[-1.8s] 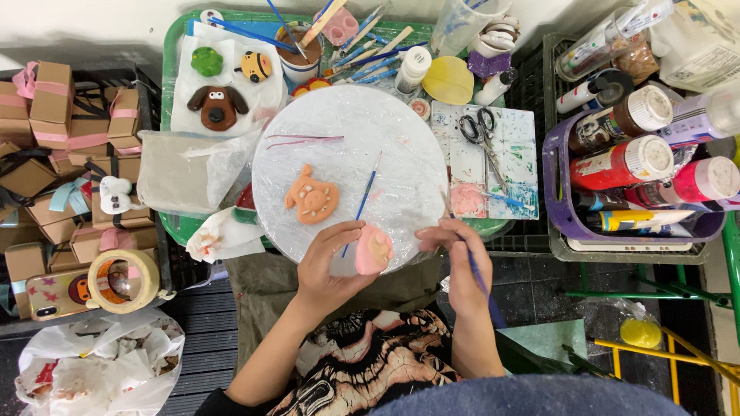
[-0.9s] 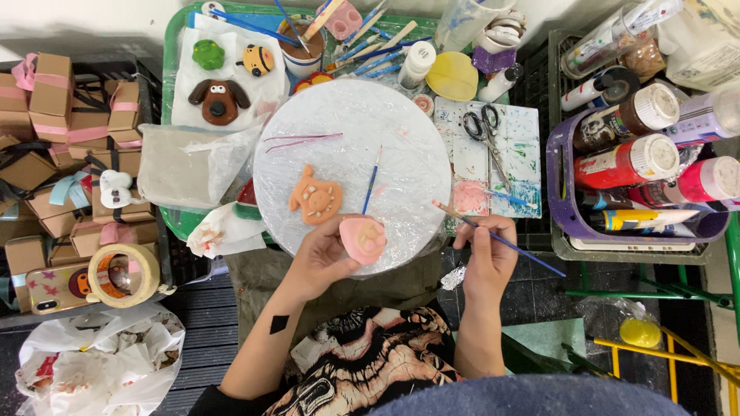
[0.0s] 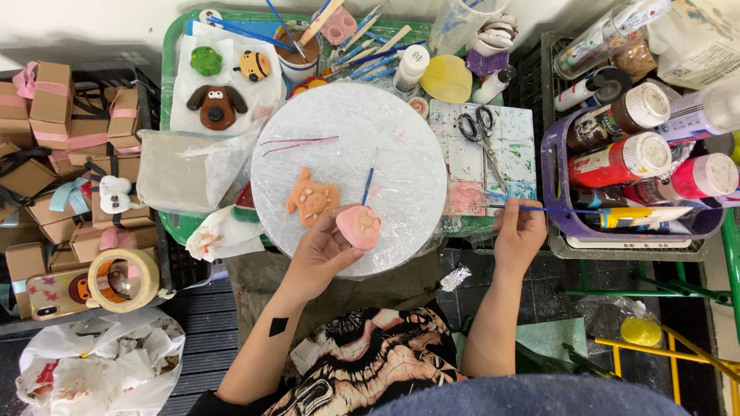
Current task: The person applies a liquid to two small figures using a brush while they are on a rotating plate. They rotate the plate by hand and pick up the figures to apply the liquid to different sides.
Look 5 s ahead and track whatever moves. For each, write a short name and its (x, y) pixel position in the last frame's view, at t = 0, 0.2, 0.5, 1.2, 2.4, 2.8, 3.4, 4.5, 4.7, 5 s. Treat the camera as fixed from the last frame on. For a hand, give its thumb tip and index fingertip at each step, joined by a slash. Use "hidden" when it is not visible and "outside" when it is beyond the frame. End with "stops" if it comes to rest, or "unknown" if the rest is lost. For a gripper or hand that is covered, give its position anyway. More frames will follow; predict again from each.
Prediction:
pink clay figure: (358, 226) (357, 231) (356, 233) (364, 217) (376, 216) stops
long blue paintbrush: (534, 209) (534, 208) (536, 210) (535, 207) (484, 237) (481, 223) (464, 231) (476, 210) (462, 221) (483, 214)
left hand: (359, 252)/(357, 211) (360, 256)/(356, 215) (365, 256)/(343, 213) (366, 235)/(337, 194) (376, 231)/(351, 201) stops
right hand: (512, 199)/(512, 204) (512, 199)/(512, 203) (515, 199)/(513, 203) (515, 198)/(513, 201) (445, 215)/(442, 220) (444, 210)/(442, 212) (424, 224)/(426, 226) (445, 201)/(446, 199) (429, 216)/(428, 212) (459, 208)/(457, 207)

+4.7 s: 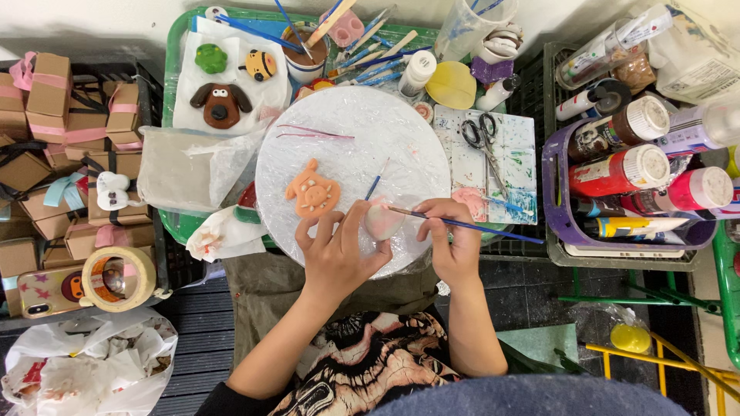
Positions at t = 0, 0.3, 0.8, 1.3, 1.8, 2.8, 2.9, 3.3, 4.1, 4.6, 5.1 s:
pink clay figure: (383, 220) (384, 218) (384, 217) (380, 219) (361, 239) (401, 213) (404, 214) (416, 215) (421, 212) stops
long blue paintbrush: (466, 225) (487, 219) (489, 225) (505, 225) (485, 225) (504, 226) (505, 227) (506, 227) (535, 224) (532, 229) (534, 224)
left hand: (381, 235)/(360, 206) (380, 232)/(360, 203) (379, 232)/(361, 203) (378, 247)/(346, 203) (338, 257)/(370, 221) (395, 233)/(382, 192) (398, 232)/(386, 193) (409, 236)/(402, 191) (379, 237)/(378, 225) (382, 238)/(383, 227) (383, 232)/(379, 217)
right hand: (433, 220)/(433, 216) (463, 212)/(461, 211) (468, 215)/(462, 214) (503, 218)/(491, 218) (476, 218)/(464, 221) (500, 219)/(489, 221) (499, 219)/(488, 221) (503, 220)/(491, 224) (518, 213)/(515, 212) stops

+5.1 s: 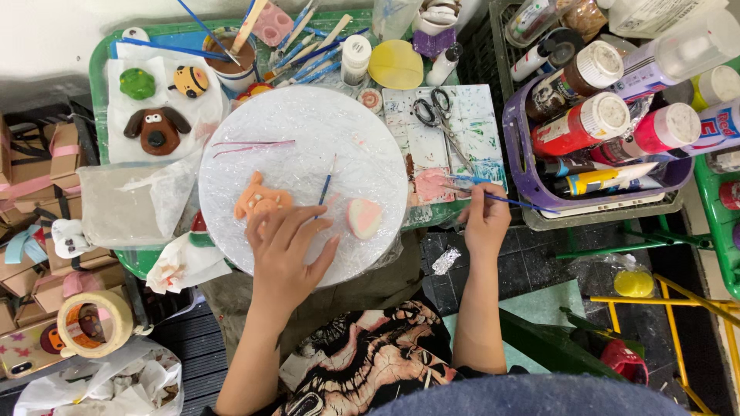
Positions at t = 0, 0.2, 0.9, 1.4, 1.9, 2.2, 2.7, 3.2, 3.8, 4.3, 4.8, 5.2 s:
long blue paintbrush: (499, 199) (506, 204) (434, 196) (403, 144) (443, 177) (460, 212) (453, 219) (437, 211) (450, 180) (461, 188) (450, 201) (448, 203)
left hand: (335, 238)/(326, 224) (327, 247)/(320, 234) (351, 255)/(330, 221) (359, 257)/(331, 213) (364, 250)/(335, 199) (368, 242)/(341, 186) (364, 231)/(333, 180) stops
right hand: (476, 189)/(474, 189) (481, 192)/(479, 190) (403, 202)/(394, 211) (376, 165)/(374, 177) (421, 178)/(414, 191) (441, 211)/(433, 215) (418, 218)/(415, 213) (400, 213)/(400, 207) (420, 186)/(419, 184) (441, 187)/(436, 187) (432, 198)/(428, 200) (436, 199)/(428, 201)

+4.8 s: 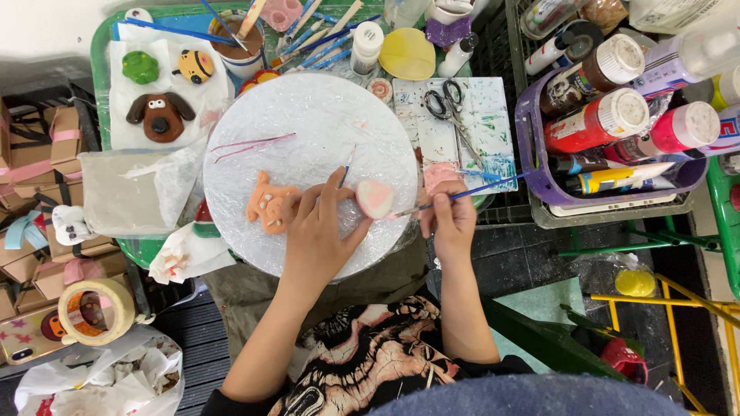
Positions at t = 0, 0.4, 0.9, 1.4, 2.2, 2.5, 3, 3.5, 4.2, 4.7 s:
long blue paintbrush: (459, 195) (457, 198) (472, 211) (466, 230) (465, 236) (467, 181) (465, 190) (493, 203) (473, 177) (391, 134)
right hand: (440, 192)/(436, 194) (445, 194)/(436, 195) (450, 198)/(443, 195) (440, 220)/(428, 218) (430, 226)/(416, 227) (447, 178)/(433, 184) (444, 186)/(428, 194) (473, 188)/(468, 189) (453, 175)/(437, 190) (366, 155)/(370, 171)

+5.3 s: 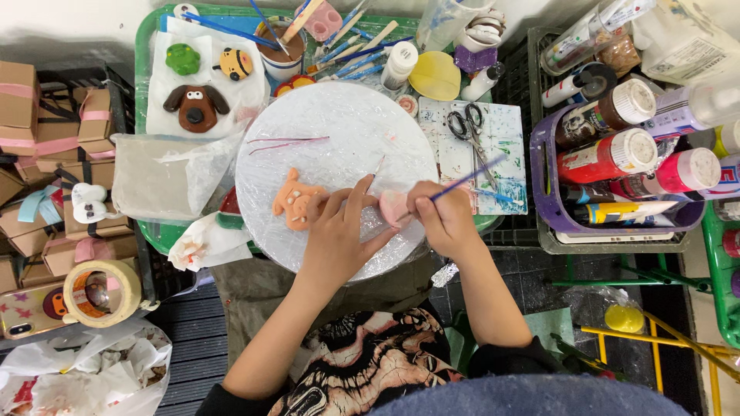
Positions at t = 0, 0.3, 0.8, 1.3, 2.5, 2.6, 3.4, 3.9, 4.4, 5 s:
long blue paintbrush: (449, 188) (440, 164) (460, 172) (464, 193) (480, 182) (485, 182) (479, 227) (473, 244) stops
right hand: (418, 195)/(414, 210) (410, 169)/(405, 180) (437, 180)/(423, 196) (432, 193)/(420, 203) (454, 183)/(443, 194) (461, 180)/(448, 190) (452, 217)/(439, 220) (447, 232)/(431, 229) (453, 238)/(439, 235) (454, 237)/(441, 234)

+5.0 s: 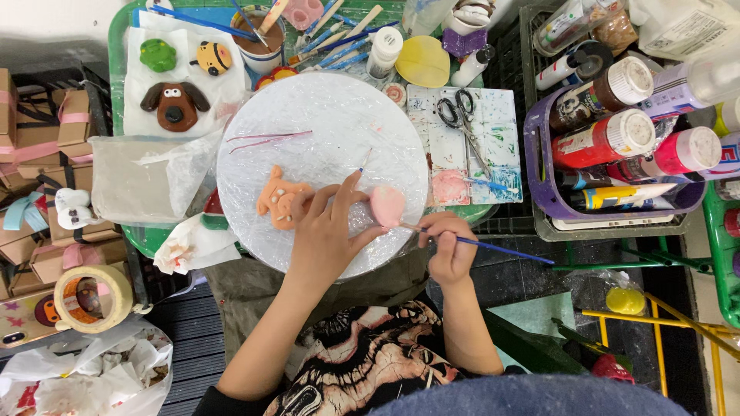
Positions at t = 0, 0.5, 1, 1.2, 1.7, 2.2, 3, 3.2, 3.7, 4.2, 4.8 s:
long blue paintbrush: (472, 242) (475, 212) (472, 164) (462, 191) (460, 184) (482, 180) (506, 218) (525, 225) (499, 216) (499, 232) (358, 278)
left hand: (386, 234)/(351, 176) (384, 233)/(352, 177) (389, 241)/(354, 177) (391, 239)/(353, 178) (390, 237)/(353, 178) (389, 240)/(356, 180) (280, 251)/(253, 205) (291, 258)/(250, 199) (308, 264)/(255, 199) (308, 266)/(255, 203) (307, 271)/(270, 212)
right hand: (446, 233)/(433, 230) (448, 203)/(431, 209) (444, 160)/(432, 171) (434, 185)/(419, 188) (435, 181)/(418, 189) (457, 174)/(441, 182) (469, 206)/(466, 209) (490, 206)/(494, 207) (479, 197)/(475, 201) (459, 207)/(464, 205) (324, 251)/(331, 251)

